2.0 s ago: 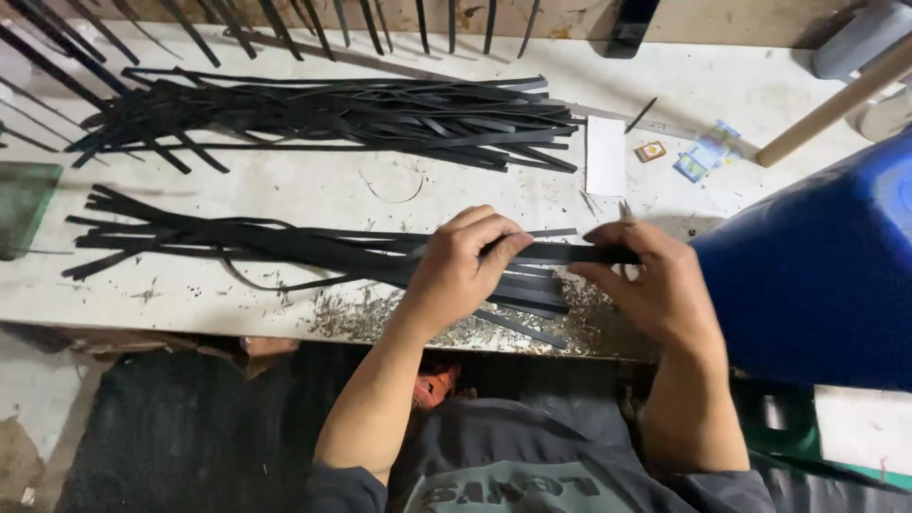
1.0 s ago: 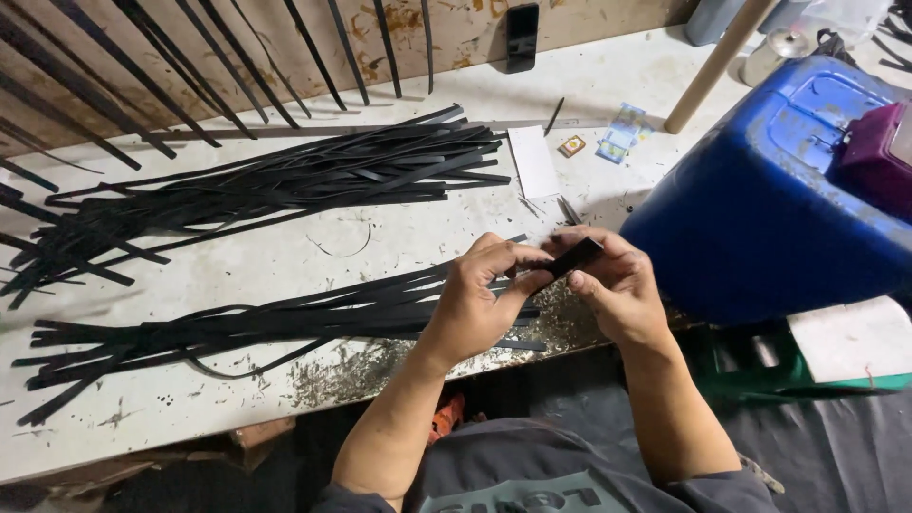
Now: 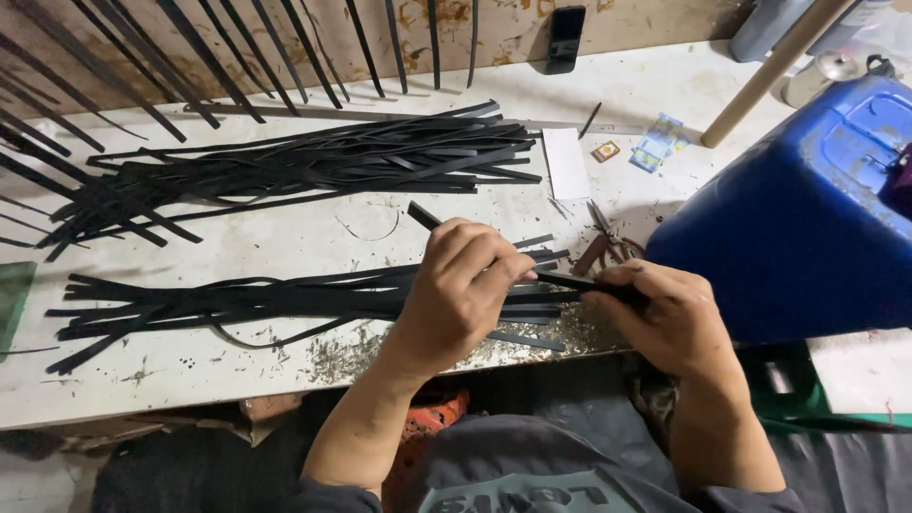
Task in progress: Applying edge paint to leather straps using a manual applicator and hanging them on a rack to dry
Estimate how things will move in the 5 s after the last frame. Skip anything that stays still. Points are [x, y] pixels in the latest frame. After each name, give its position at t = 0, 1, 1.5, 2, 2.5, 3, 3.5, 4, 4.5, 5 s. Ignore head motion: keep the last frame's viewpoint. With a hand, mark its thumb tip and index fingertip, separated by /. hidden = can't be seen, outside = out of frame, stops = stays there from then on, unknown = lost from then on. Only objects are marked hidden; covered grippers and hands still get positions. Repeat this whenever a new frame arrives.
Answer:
black leather strap: [563, 282] [626, 300] [654, 281] [735, 284] [829, 262] [878, 257] outside outside outside outside
left hand: [527, 267]/[529, 268] [615, 301]/[615, 282] [598, 258]/[597, 250] [714, 269]/[717, 258] [813, 248]/[831, 238] [865, 253]/[891, 234] [903, 208]/outside [823, 157]/[834, 169] [874, 147]/[872, 155] outside
right hand: [591, 298]/[604, 288] [622, 318]/[640, 304] [708, 319]/[724, 305] [755, 310]/[763, 295] [835, 288]/[838, 273] [877, 279]/[902, 274] outside outside outside outside

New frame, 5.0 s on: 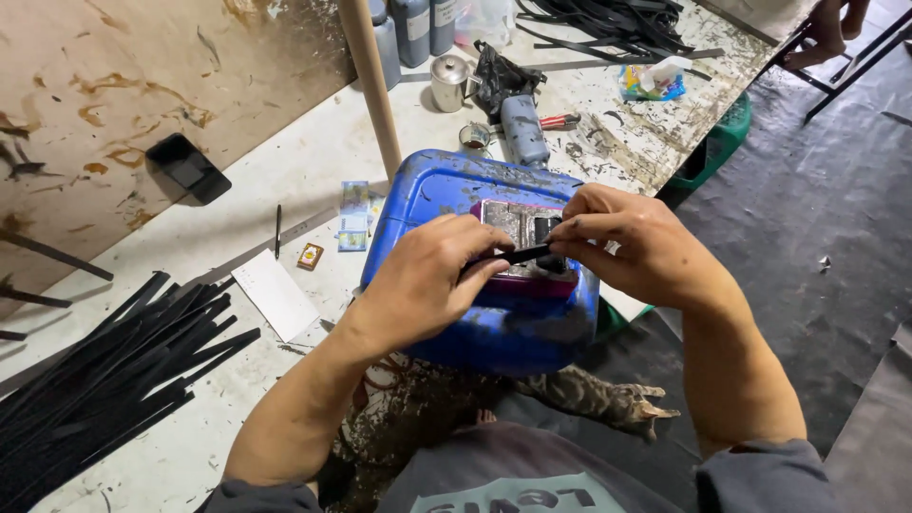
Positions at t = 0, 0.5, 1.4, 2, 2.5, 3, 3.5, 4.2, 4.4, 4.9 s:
black leather strap: [527, 255] [514, 237] [530, 238] [552, 237] [565, 241] [569, 246] [572, 247] [553, 246] [570, 249] [571, 251]
left hand: [504, 265]/[512, 246] [482, 237]/[486, 233] [500, 239]/[502, 238] [539, 242]/[536, 247] [534, 246]/[533, 252] [535, 247]/[530, 253] [534, 248]/[533, 252] [532, 249]/[529, 258] [529, 247]/[524, 258] [536, 250]/[530, 255]
right hand: [555, 247]/[555, 245] [550, 237]/[550, 237] [563, 239]/[569, 240] [566, 242]/[563, 239] [595, 241]/[591, 240] [607, 240]/[605, 249] [613, 249]/[612, 253] [567, 240]/[573, 248] [610, 251]/[616, 258] [605, 257]/[621, 264]

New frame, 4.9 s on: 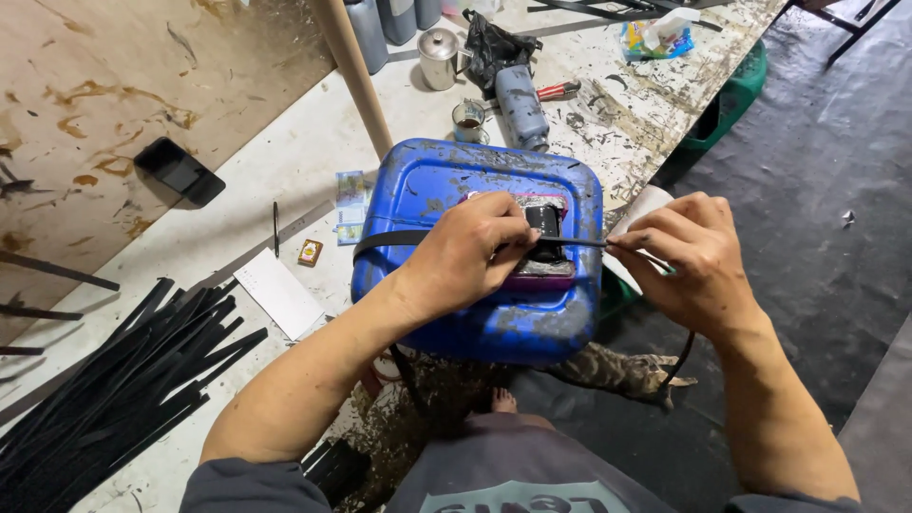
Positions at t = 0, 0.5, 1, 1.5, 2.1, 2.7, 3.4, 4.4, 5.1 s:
black leather strap: [570, 241] [573, 240] [573, 243] [572, 242] [566, 242] [550, 243] [567, 243] [566, 243] [553, 244]
right hand: [607, 245]/[624, 252] [610, 245]/[619, 250] [616, 245]/[629, 249] [622, 241]/[628, 248] [594, 240]/[602, 247] [562, 241]/[569, 246] [602, 237]/[609, 248] [598, 244]/[617, 250] [575, 244]/[581, 246]

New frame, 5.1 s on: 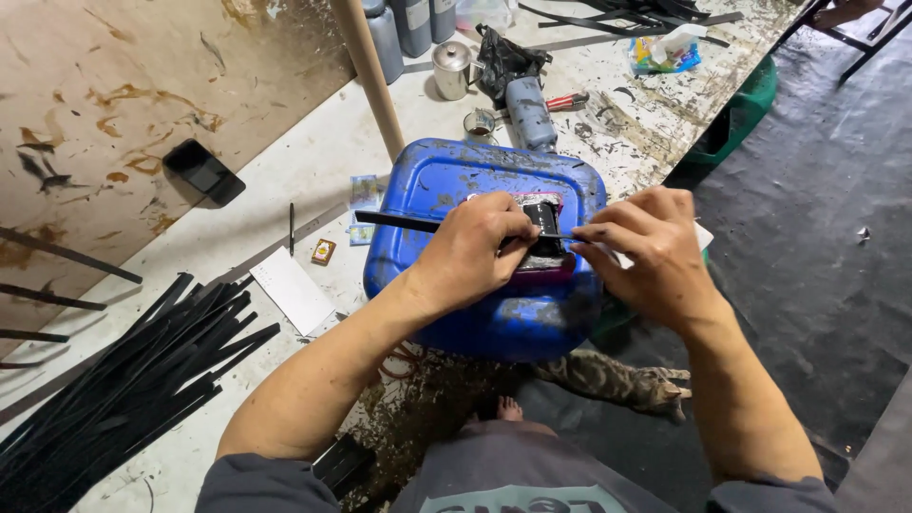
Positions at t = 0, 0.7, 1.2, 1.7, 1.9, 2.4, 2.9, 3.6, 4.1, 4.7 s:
black leather strap: [556, 237] [551, 237] [554, 237] [588, 235] [601, 236] [633, 242] [646, 286] [565, 468] outside [503, 480]
purple edge paint roller applicator: [537, 245] [537, 245] [537, 245] [537, 245] [537, 245] [537, 245] [537, 245] [537, 245] [537, 245] [515, 228]
left hand: [526, 240]/[530, 245] [528, 241]/[533, 242] [526, 242]/[531, 242] [531, 242]/[547, 244] [530, 248]/[570, 233] [556, 249]/[603, 237] [633, 307]/[613, 301] [547, 493]/[543, 495] outside [507, 504]/[499, 498]
right hand: [577, 237]/[583, 238] [565, 229]/[574, 241] [573, 230]/[581, 238] [618, 230]/[628, 241] [628, 235]/[637, 236] [662, 239]/[673, 246] [684, 295]/[710, 317] [586, 480]/[606, 484] [530, 321]/[535, 257] [501, 266]/[492, 171]

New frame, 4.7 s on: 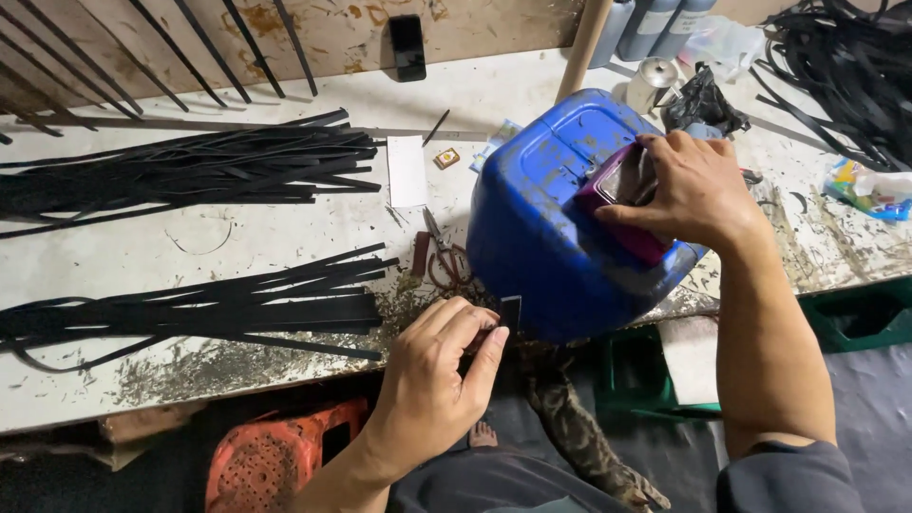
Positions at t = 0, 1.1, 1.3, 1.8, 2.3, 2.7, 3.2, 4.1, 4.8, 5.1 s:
black leather strap: [509, 316] [441, 333] [398, 347] outside outside outside outside outside hidden hidden
left hand: [501, 330]/[495, 330] [455, 326]/[445, 355] [387, 363]/[384, 403] outside outside outside outside outside unknown
right hand: [598, 218]/[643, 145] [537, 309]/[570, 268] [428, 397]/[470, 350] [304, 478]/[328, 452] [240, 489]/[264, 484] outside outside outside unknown

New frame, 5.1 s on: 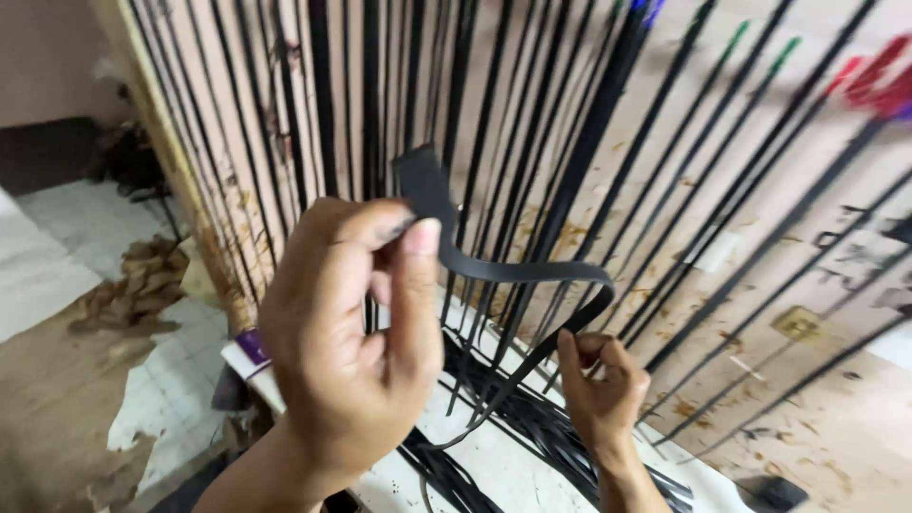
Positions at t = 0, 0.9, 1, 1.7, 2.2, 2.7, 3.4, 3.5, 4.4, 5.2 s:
black leather strap: [570, 271] [639, 294] [689, 265] [672, 268] [657, 262] [636, 239] [624, 240] [623, 241] [606, 219] [593, 213]
left hand: [418, 241]/[415, 233] [754, 59]/[746, 62] [762, 64]/[753, 65] [754, 102]/[742, 109] [736, 92]/[730, 93] [716, 77]/[711, 78] [693, 73]/[692, 82] [698, 70]/[693, 81] [656, 87]/[659, 54] [644, 94]/[644, 59]
right hand: [565, 339]/[569, 362] [579, 402]/[607, 423] [592, 410]/[616, 427] [862, 193]/[907, 183] [796, 70]/[851, 6] outside outside outside outside outside

